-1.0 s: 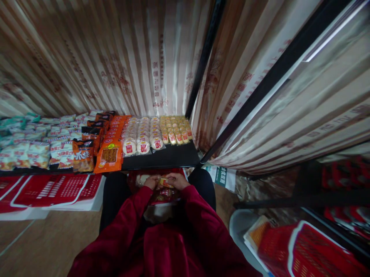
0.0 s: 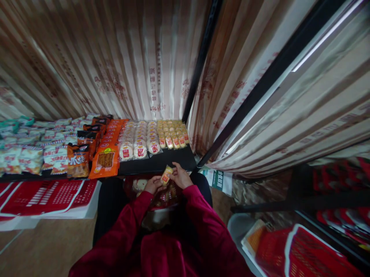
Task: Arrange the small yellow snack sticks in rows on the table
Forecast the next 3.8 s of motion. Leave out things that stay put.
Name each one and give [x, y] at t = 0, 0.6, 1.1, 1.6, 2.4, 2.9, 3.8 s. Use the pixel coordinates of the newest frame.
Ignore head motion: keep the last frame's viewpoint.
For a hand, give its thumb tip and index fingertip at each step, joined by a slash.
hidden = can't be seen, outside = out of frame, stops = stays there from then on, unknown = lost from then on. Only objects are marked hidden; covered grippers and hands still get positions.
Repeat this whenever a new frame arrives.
small yellow snack packet: [167, 175] [172, 166] [174, 159] [173, 153] [164, 146] stops
left hand: [165, 181]/[162, 179] [171, 172]/[167, 170] [172, 168]/[171, 164] [172, 160]/[172, 156] [162, 153]/[162, 148] stops
right hand: [168, 175]/[171, 163] [172, 171]/[174, 166] [176, 164]/[176, 159] [176, 158]/[175, 153] [167, 150]/[166, 145] stops

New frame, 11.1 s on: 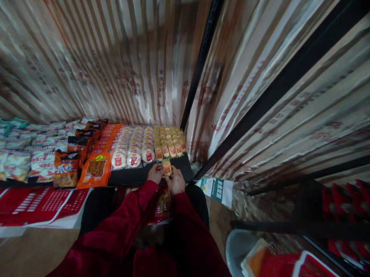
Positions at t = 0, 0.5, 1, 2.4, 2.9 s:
small yellow snack packet: [167, 168] [168, 160] [167, 154] stops
left hand: [165, 170]/[164, 166] [164, 170]/[166, 162] [160, 165]/[161, 158] stops
right hand: [166, 174]/[171, 166] [167, 167]/[171, 160] [166, 161]/[170, 156] [167, 159]/[168, 153] [168, 160]/[168, 153]

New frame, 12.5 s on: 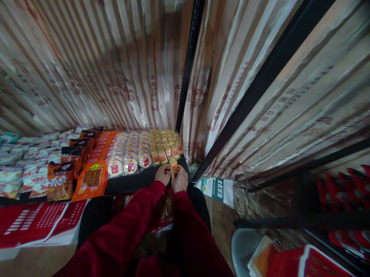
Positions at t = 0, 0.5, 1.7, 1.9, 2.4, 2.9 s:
small yellow snack packet: [174, 166] [174, 161] [171, 156] stops
left hand: [169, 173]/[171, 167] [169, 170]/[171, 163] [166, 169]/[168, 162] [165, 169]/[168, 162] [166, 171]/[169, 166] [161, 180]/[165, 178]
right hand: [173, 172]/[176, 166] [173, 165]/[177, 160] [172, 161]/[173, 160] [172, 162]/[173, 161] [173, 164]/[173, 162] [166, 177]/[163, 174]

